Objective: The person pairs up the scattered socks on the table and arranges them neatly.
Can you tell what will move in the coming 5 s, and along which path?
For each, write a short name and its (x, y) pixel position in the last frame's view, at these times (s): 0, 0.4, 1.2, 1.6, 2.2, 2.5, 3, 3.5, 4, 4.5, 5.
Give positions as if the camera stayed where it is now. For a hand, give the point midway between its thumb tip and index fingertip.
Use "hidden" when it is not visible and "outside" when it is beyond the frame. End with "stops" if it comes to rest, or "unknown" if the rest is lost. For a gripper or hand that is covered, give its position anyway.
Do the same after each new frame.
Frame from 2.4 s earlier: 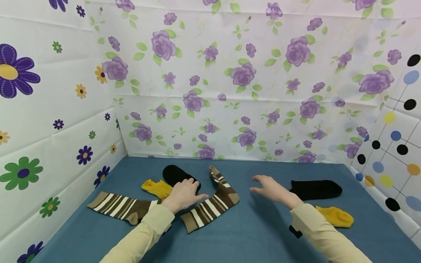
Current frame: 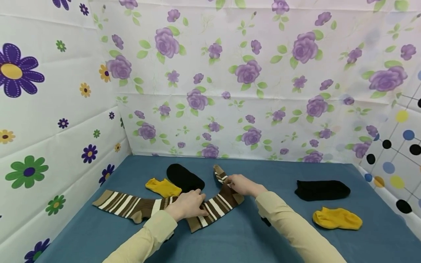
brown striped sock: (226, 197) (227, 196) (227, 196) (226, 196) (227, 196) (228, 194) (227, 193) (226, 186) (231, 182) (235, 178) (236, 179)
left hand: (203, 207) (201, 209) (201, 210) (202, 210) (203, 210) (203, 203) (199, 197) (198, 190) (201, 181) (199, 173) (198, 171)
right hand: (224, 181) (220, 172) (215, 169) (213, 175) (220, 172) (225, 169) (232, 168) (240, 163) (251, 162) (259, 162) (265, 166)

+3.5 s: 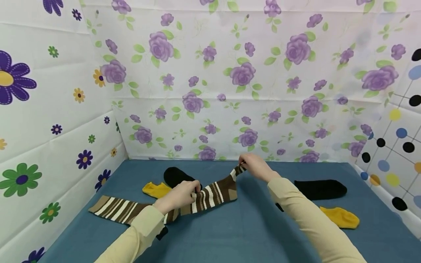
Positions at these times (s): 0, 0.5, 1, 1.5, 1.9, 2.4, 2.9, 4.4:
brown striped sock: (223, 188) (228, 184) (232, 180) (233, 181) (236, 182) (238, 184) (240, 193) (243, 206)
left hand: (195, 193) (198, 184) (195, 176) (194, 174) (196, 175) (195, 175) (198, 178) (203, 190)
right hand: (236, 165) (247, 163) (255, 163) (262, 167) (266, 167) (270, 170) (273, 180) (275, 193)

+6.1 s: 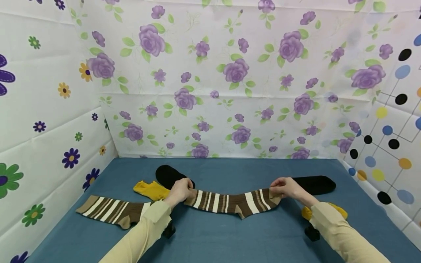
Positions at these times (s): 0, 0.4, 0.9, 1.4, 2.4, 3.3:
left hand: (191, 189) (188, 184) (176, 181) (170, 180) (151, 180) (131, 181)
right hand: (266, 186) (266, 180) (266, 176) (261, 174) (235, 170) (214, 174)

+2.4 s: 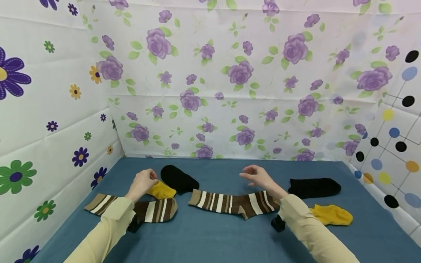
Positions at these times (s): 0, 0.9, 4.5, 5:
left hand: (156, 179) (137, 180) unknown
right hand: (239, 171) (218, 174) (170, 204) (173, 205)

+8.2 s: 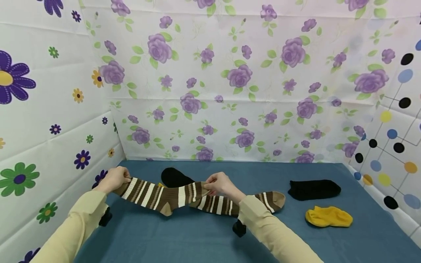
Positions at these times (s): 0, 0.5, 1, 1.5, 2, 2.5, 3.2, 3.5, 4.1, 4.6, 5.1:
brown striped sock: (168, 197) (175, 195) (182, 192) (188, 189) (197, 188) (204, 187) (212, 187) (215, 187) (222, 187) (227, 187) (235, 188)
left hand: (129, 178) (136, 176) (142, 174) (148, 172) (155, 171) (162, 171) (170, 172) (173, 172) (179, 172) (184, 172) (192, 175)
right hand: (202, 184) (208, 181) (214, 178) (222, 177) (230, 175) (237, 174) (246, 175) (249, 175) (255, 175) (261, 176) (269, 175)

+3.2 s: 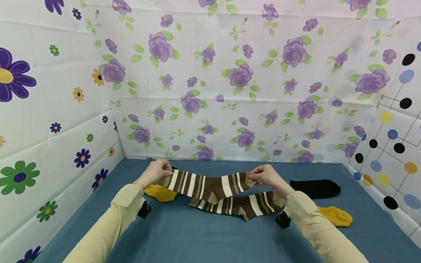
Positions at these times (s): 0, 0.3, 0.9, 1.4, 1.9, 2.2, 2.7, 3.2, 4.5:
brown striped sock: (212, 186) (216, 186) (222, 186) (228, 186) (235, 187) (239, 189) (243, 192) (244, 198) (241, 203)
left hand: (170, 171) (173, 171) (180, 171) (184, 171) (192, 174) (196, 177) (199, 180) (200, 184) (197, 188)
right hand: (246, 174) (249, 175) (256, 175) (261, 176) (269, 175) (272, 175) (275, 178) (276, 184) (274, 192)

